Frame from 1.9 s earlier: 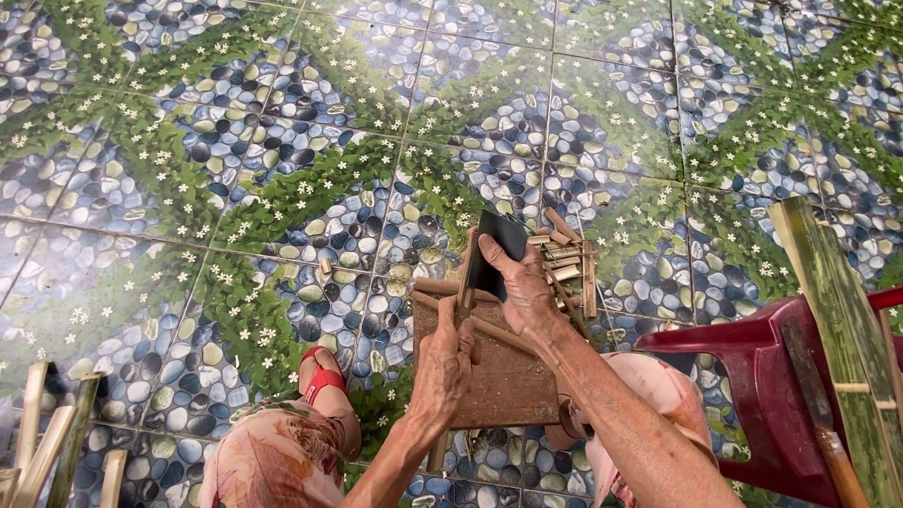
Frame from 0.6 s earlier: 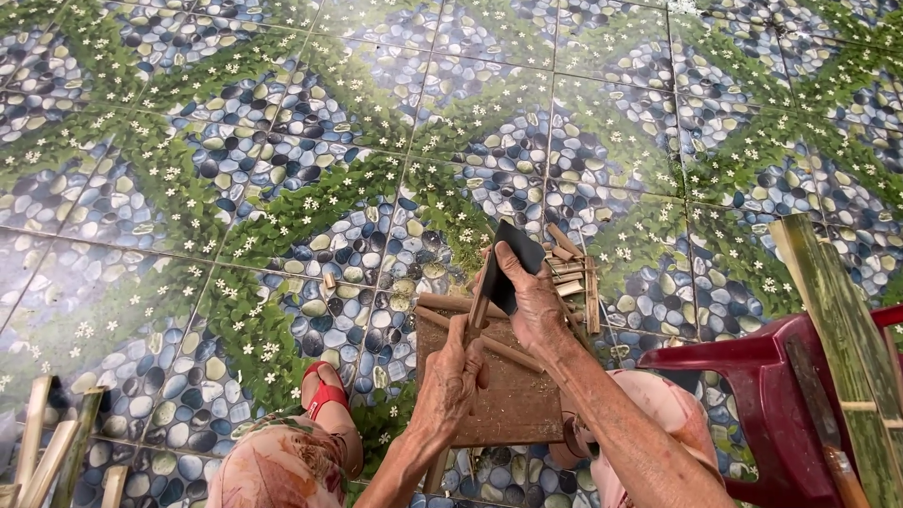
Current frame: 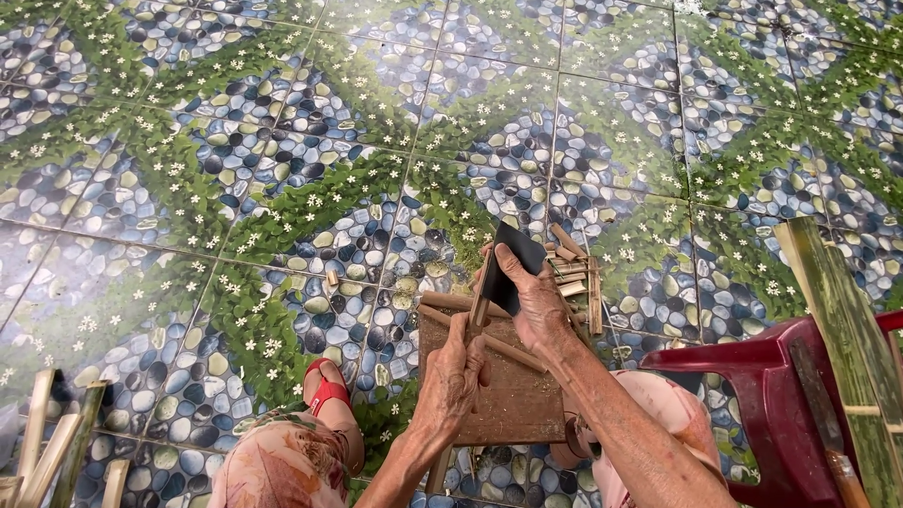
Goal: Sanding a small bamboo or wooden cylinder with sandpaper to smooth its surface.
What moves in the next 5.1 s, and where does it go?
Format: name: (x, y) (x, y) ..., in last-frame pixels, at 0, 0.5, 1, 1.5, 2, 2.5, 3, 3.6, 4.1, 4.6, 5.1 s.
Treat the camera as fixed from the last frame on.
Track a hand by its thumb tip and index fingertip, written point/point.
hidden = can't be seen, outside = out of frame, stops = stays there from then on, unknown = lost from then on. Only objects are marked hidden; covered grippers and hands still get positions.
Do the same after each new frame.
short brown bamboo strip: (478, 313) (479, 312) (486, 314) (461, 306) (463, 314) (458, 313) (461, 314) (470, 315) (444, 299) (396, 314) (395, 328)
black sandpaper sheet: (511, 264) (510, 266) (519, 264) (513, 270) (521, 280) (513, 281) (514, 274) (531, 266) (525, 268) (438, 389) (441, 392)
left hand: (483, 337)/(488, 322) (484, 339)/(490, 323) (489, 350)/(489, 334) (455, 327)/(459, 333) (453, 327)/(451, 344) (444, 325)/(449, 343) (450, 324)/(454, 344) (461, 329)/(463, 346) (435, 309)/(442, 301) (383, 289)/(384, 272) (343, 283)/(370, 276)
right hand: (498, 249)/(494, 250) (499, 253)/(506, 244) (510, 246)/(495, 257) (488, 255)/(488, 250) (498, 272)/(488, 269) (489, 271)/(486, 263) (491, 262)/(491, 251) (518, 237)/(514, 250) (512, 242)/(499, 249) (426, 383)/(420, 379) (419, 388)/(432, 389)

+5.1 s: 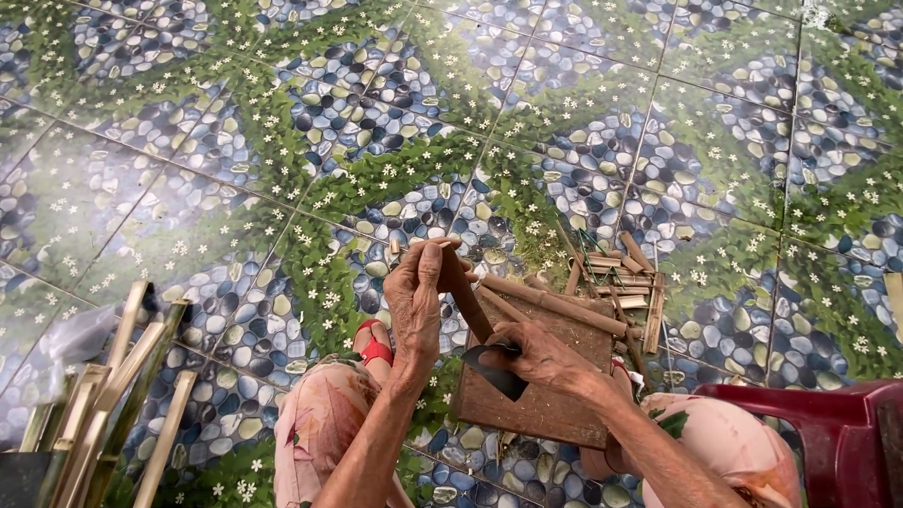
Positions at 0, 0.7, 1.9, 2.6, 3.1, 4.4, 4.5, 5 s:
short brown bamboo strip: (467, 299) (470, 299) (534, 297) (531, 292) (537, 304) (455, 264) (453, 267) (465, 291)
black sandpaper sheet: (497, 370) (499, 372) (583, 276) (580, 272) (573, 276) (568, 295) (565, 297) (555, 295)
left hand: (432, 245)/(456, 244) (437, 251)/(465, 237) (527, 316)/(524, 318) (527, 309)/(523, 314) (534, 317)/(537, 320) (354, 243)/(391, 219) (349, 243)/(395, 224) (463, 266)/(479, 262)
right hand: (477, 361)/(487, 366) (480, 362)/(496, 370) (553, 256)/(555, 251) (557, 249)/(554, 248) (557, 254)/(562, 252) (558, 284)/(569, 286) (545, 283)/(558, 285) (523, 288)/(541, 288)

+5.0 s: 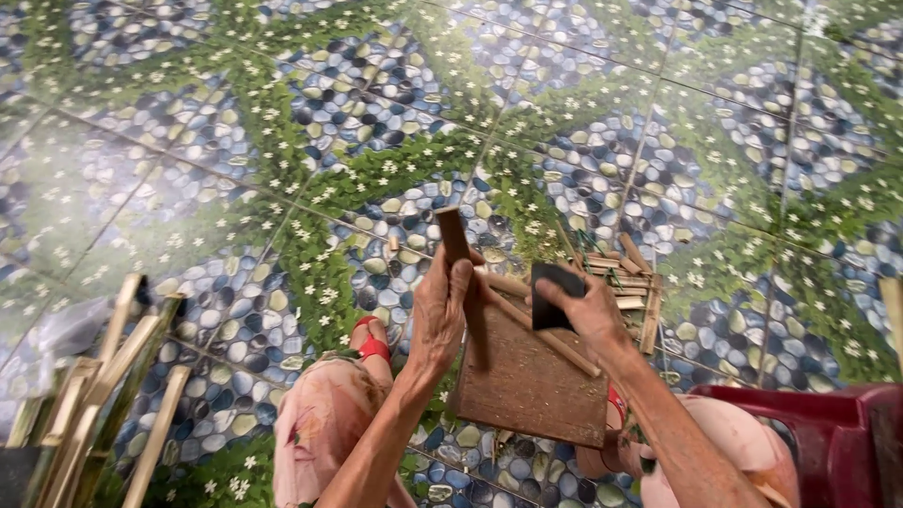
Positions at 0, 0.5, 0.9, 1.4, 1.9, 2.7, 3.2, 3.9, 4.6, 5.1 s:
short brown bamboo strip: (467, 289) (531, 294) (532, 295) (536, 301) (535, 304) (539, 310) (536, 299) (536, 303) (520, 286) (522, 295)
black sandpaper sheet: (555, 295) (583, 282) (581, 284) (586, 290) (585, 291) (577, 288) (571, 281) (578, 279) (598, 271) (578, 285)
left hand: (466, 264)/(481, 260) (525, 303)/(536, 324) (524, 309)/(536, 332) (529, 312)/(538, 338) (528, 315)/(531, 341) (533, 321)/(528, 339) (533, 315)/(525, 327) (536, 312)/(532, 338) (522, 294)/(519, 285) (532, 303)/(523, 304)
right hand: (523, 287)/(540, 287) (555, 257)/(547, 251) (558, 262)/(545, 257) (558, 269)/(553, 269) (558, 271)/(550, 270) (561, 268)/(552, 282) (554, 262)/(550, 264) (555, 249)/(556, 252) (585, 243)/(576, 244) (553, 263)/(542, 254)

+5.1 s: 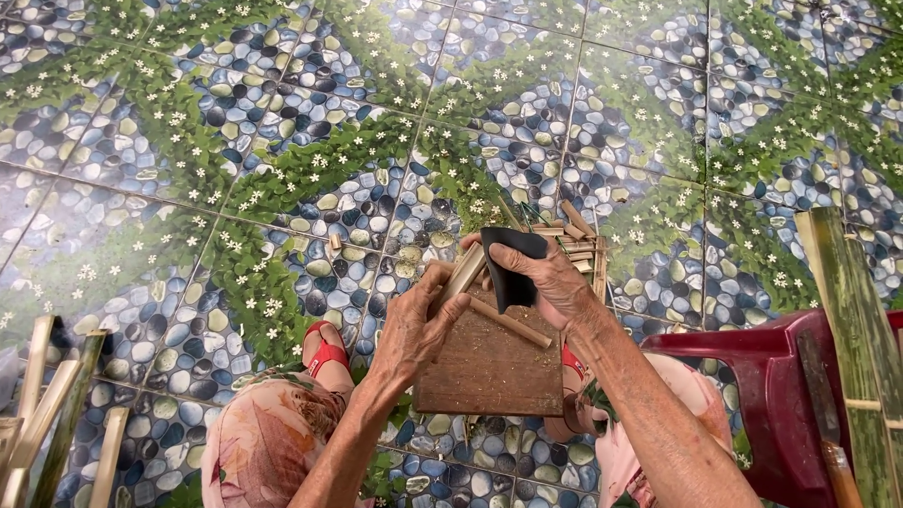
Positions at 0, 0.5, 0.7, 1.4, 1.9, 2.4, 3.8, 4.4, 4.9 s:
left hand: (467, 289)/(460, 291) (473, 303)/(458, 306) (469, 305)/(457, 306) (471, 308)/(458, 307) (466, 301)/(454, 308) (471, 304)/(460, 311) (456, 285)/(452, 275) (459, 286)/(464, 280) (460, 289)/(458, 280)
right hand: (483, 245)/(472, 237) (483, 245)/(480, 247) (476, 252)/(473, 255) (484, 246)/(475, 245) (471, 245)/(471, 254) (478, 243)/(475, 260) (491, 231)/(486, 234) (476, 246)/(475, 243) (483, 242)/(466, 238)

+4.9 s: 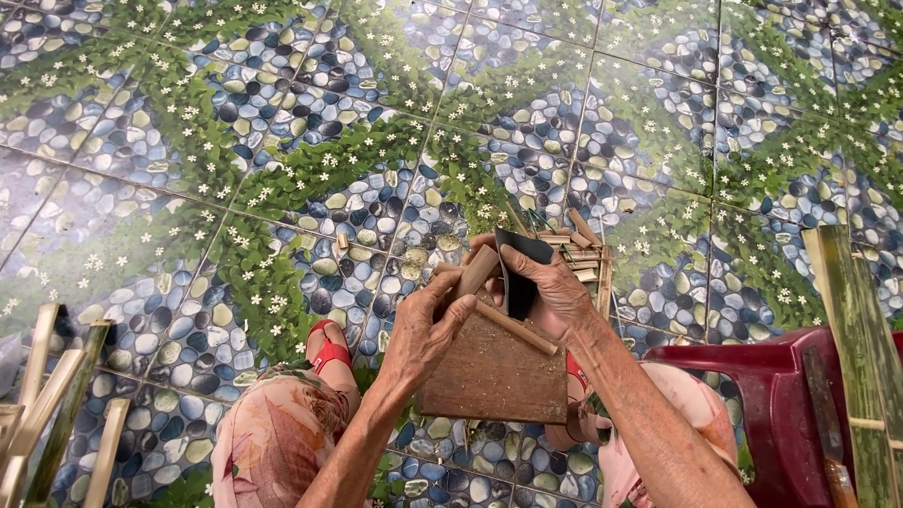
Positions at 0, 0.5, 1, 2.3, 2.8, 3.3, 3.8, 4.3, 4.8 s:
short brown bamboo strip: (471, 279) (470, 280) (470, 282) (475, 291) (481, 290) (446, 265) (413, 284) (415, 289) (417, 291)
black sandpaper sheet: (521, 271) (520, 273) (520, 270) (525, 270) (529, 269) (530, 263) (451, 333) stops
left hand: (473, 292)/(470, 284) (472, 293)/(473, 284) (471, 295)/(467, 285) (481, 303)/(471, 305) (484, 302)/(476, 307) (453, 282)/(446, 277) (398, 249)/(395, 229) (388, 244)/(395, 234) (390, 248)/(397, 236)
right hand: (497, 247)/(480, 243) (493, 251)/(476, 241) (494, 249)/(480, 248) (493, 256)/(496, 247) (494, 254)/(498, 240) (497, 243)/(503, 238) (435, 337)/(432, 338) (444, 339)/(438, 329) (441, 339)/(440, 333)

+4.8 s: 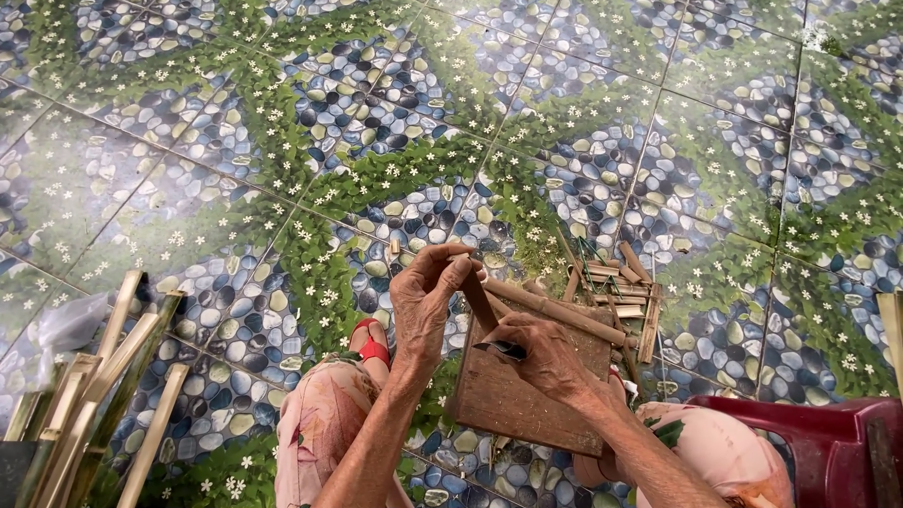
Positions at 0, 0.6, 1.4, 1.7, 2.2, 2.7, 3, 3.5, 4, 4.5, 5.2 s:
short brown bamboo strip: (478, 302) (491, 309) (527, 307) (532, 306) (532, 302) (532, 307) (531, 309) (530, 310) (547, 318) (563, 315) (570, 312)
black sandpaper sheet: (501, 350) (513, 353) (599, 275) (591, 278) (591, 280) (584, 276) (575, 276) (575, 279) (607, 270) stops
left hand: (466, 258)/(472, 248) (497, 284)/(498, 278) (522, 320)/(535, 318) (528, 320)/(541, 321) (527, 315)/(530, 327) (523, 321)/(527, 329) (527, 321)/(531, 326) (531, 321)/(536, 327) (546, 330)/(551, 333) (567, 327)/(567, 329) (578, 317)/(579, 324)
right hand: (491, 351)/(491, 345) (496, 348)/(492, 350) (581, 253)/(582, 246) (586, 255)/(586, 234) (566, 257)/(561, 246) (565, 254)/(566, 248) (557, 252)/(564, 247) (551, 254)/(551, 243) (597, 241)/(584, 239) stops

